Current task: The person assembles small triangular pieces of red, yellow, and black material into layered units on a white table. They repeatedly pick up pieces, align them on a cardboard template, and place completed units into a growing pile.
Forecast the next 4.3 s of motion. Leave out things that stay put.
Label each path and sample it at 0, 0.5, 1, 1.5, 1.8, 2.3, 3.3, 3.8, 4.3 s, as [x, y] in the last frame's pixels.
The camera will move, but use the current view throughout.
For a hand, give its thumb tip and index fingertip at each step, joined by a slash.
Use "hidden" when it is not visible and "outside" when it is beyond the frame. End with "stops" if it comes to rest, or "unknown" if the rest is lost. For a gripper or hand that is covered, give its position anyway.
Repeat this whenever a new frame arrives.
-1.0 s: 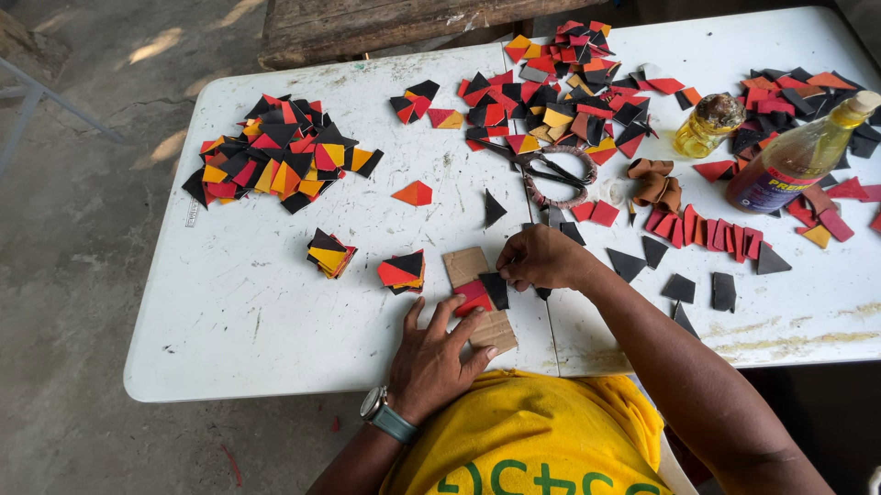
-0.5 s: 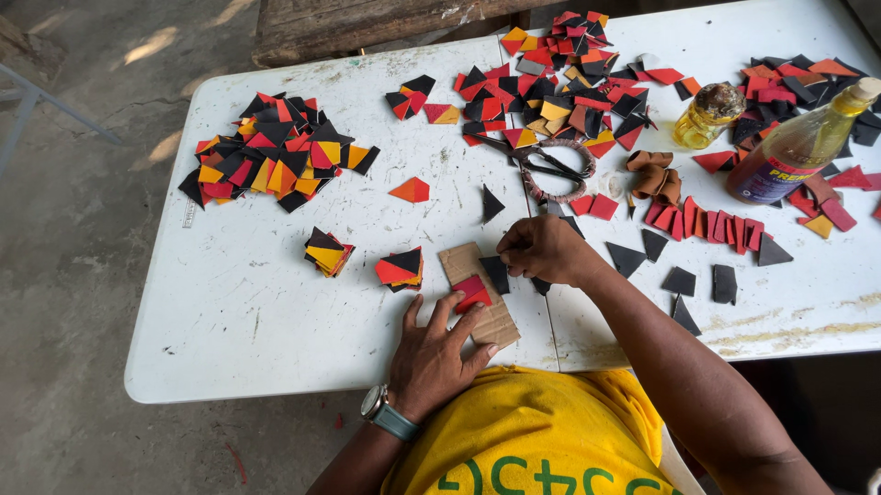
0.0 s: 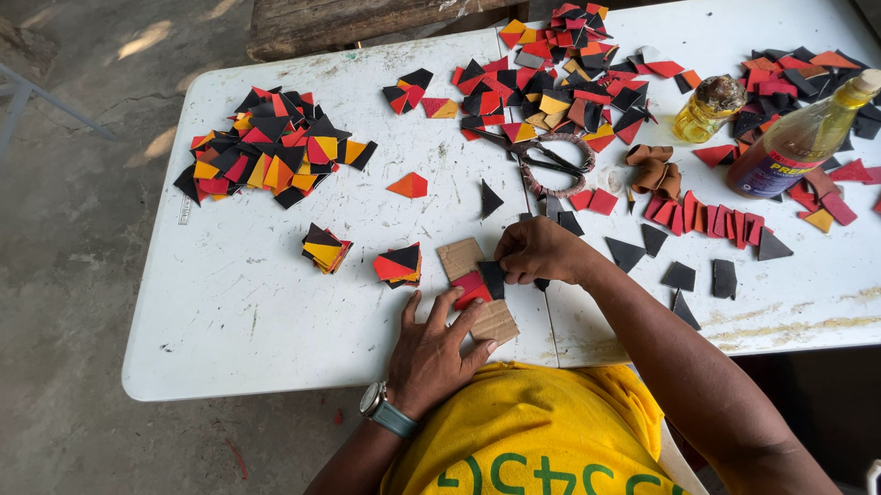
red two-tone piece: [471, 289] [471, 289] [471, 289] [471, 289] [477, 287] [494, 288] [509, 285] [507, 278] [507, 274]
black four-sided piece: [491, 278] [492, 278] [491, 279] [491, 279] [492, 277] [520, 275] [544, 276] [543, 269] [539, 262]
left hand: [495, 348]/[478, 302] [496, 347]/[480, 301] [493, 349]/[478, 302] [420, 307]/[416, 291] [480, 304]/[465, 273] [498, 287]/[495, 275] [527, 292]/[534, 264] [526, 284]/[511, 237] [527, 290]/[510, 240]
right hand: [505, 266]/[501, 261] [502, 266]/[501, 263] [505, 259]/[504, 250] [535, 339]/[522, 319] [530, 354]/[517, 333] [539, 324]/[541, 275] [563, 294]/[551, 289] [548, 289]/[548, 290] [546, 284]/[547, 286]

